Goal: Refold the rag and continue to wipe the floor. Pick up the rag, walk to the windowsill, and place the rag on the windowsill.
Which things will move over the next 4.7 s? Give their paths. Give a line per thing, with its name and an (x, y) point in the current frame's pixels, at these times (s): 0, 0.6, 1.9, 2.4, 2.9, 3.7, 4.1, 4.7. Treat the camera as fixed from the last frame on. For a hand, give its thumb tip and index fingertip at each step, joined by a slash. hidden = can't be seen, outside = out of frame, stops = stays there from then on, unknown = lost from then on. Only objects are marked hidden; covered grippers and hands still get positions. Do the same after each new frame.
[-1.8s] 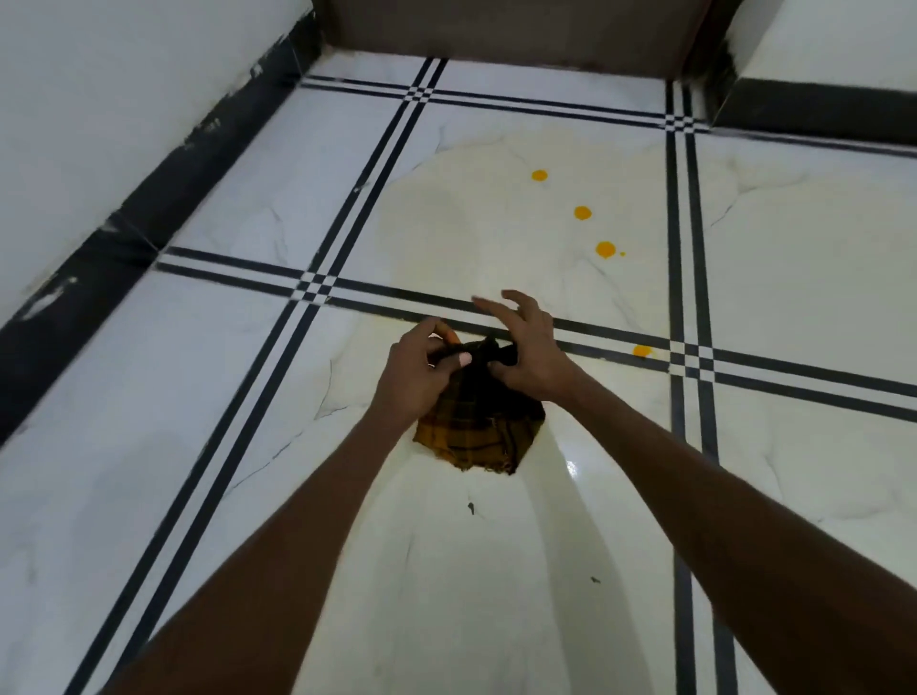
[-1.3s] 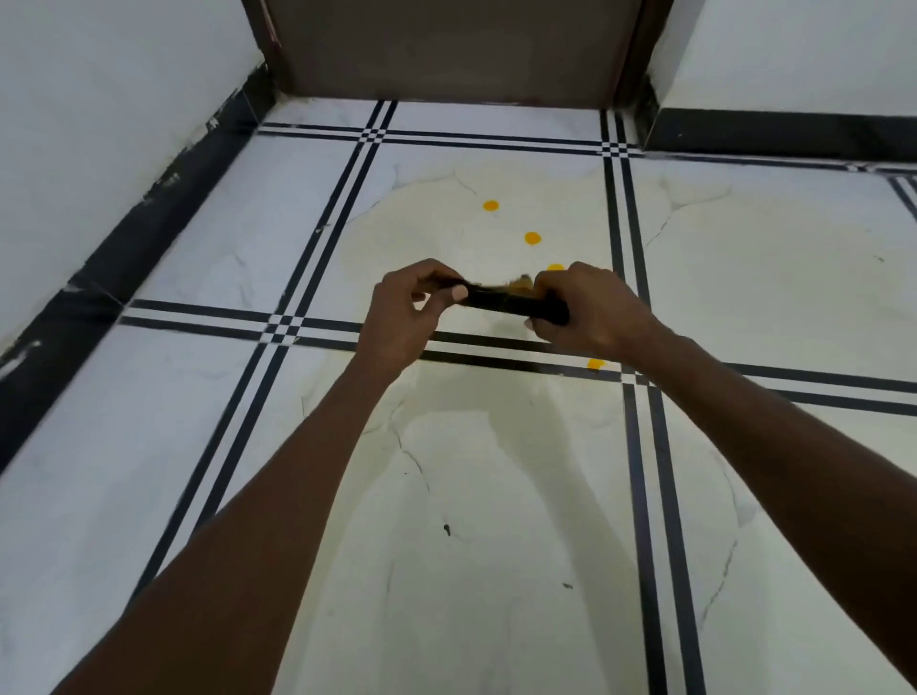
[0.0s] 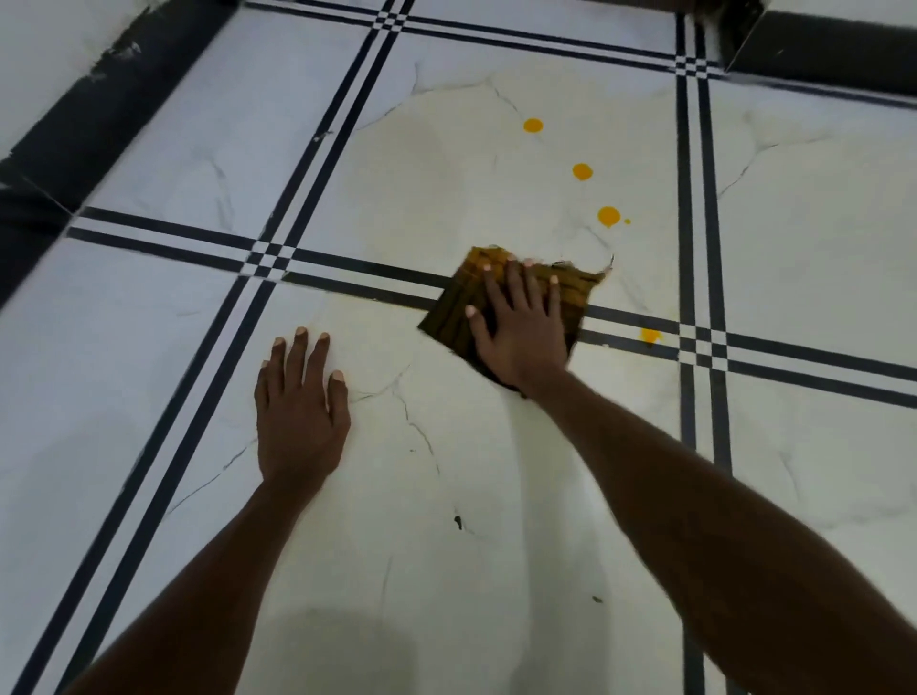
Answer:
yellow and dark plaid rag: (513, 315) (530, 382) (525, 258) (543, 203) (499, 145) (499, 126) (581, 204) (524, 231)
left hand: (334, 377)/(316, 339) (426, 354)/(416, 313) (440, 240)/(439, 214) (444, 238)/(441, 205) (442, 235)/(438, 203) (442, 234)/(431, 204) (440, 236)/(431, 207) (488, 227)/(466, 235)
right hand: (470, 307)/(487, 272) (498, 392)/(493, 345) (498, 261)/(501, 228) (523, 200)/(525, 181) (472, 144)/(473, 128) (479, 110)/(486, 96) (553, 200)/(563, 177) (495, 236)/(493, 209)

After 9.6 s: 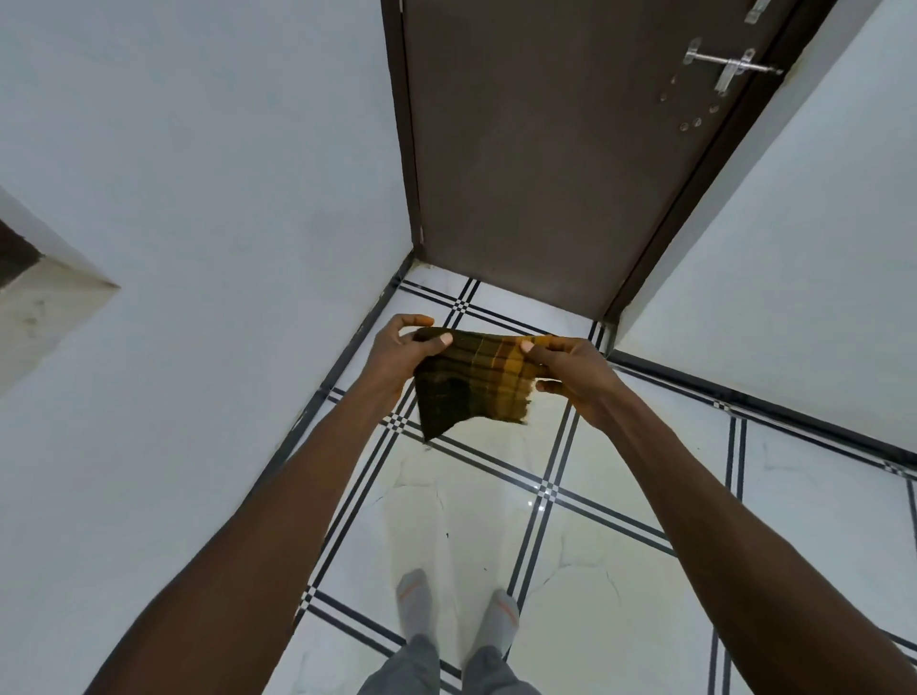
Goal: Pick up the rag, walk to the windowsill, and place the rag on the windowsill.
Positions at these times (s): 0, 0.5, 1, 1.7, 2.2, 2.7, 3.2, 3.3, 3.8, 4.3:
yellow and dark plaid rag: (474, 377) (488, 354) (512, 355) (520, 335) (531, 363) (541, 358) (408, 435) (367, 467) outside hidden
left hand: (448, 339)/(433, 325) (452, 313)/(449, 300) (472, 358)/(466, 321) (477, 293)/(481, 292) (511, 373)/(498, 333) (479, 331)/(476, 329) (333, 418)/(346, 425) (270, 455)/(300, 459) outside unknown
right hand: (527, 345)/(520, 350) (531, 347)/(534, 321) (555, 329)/(550, 323) (579, 304)/(558, 305) (559, 384)/(554, 349) (572, 330)/(562, 346) (411, 418)/(401, 413) (372, 447)/(360, 443) outside unknown

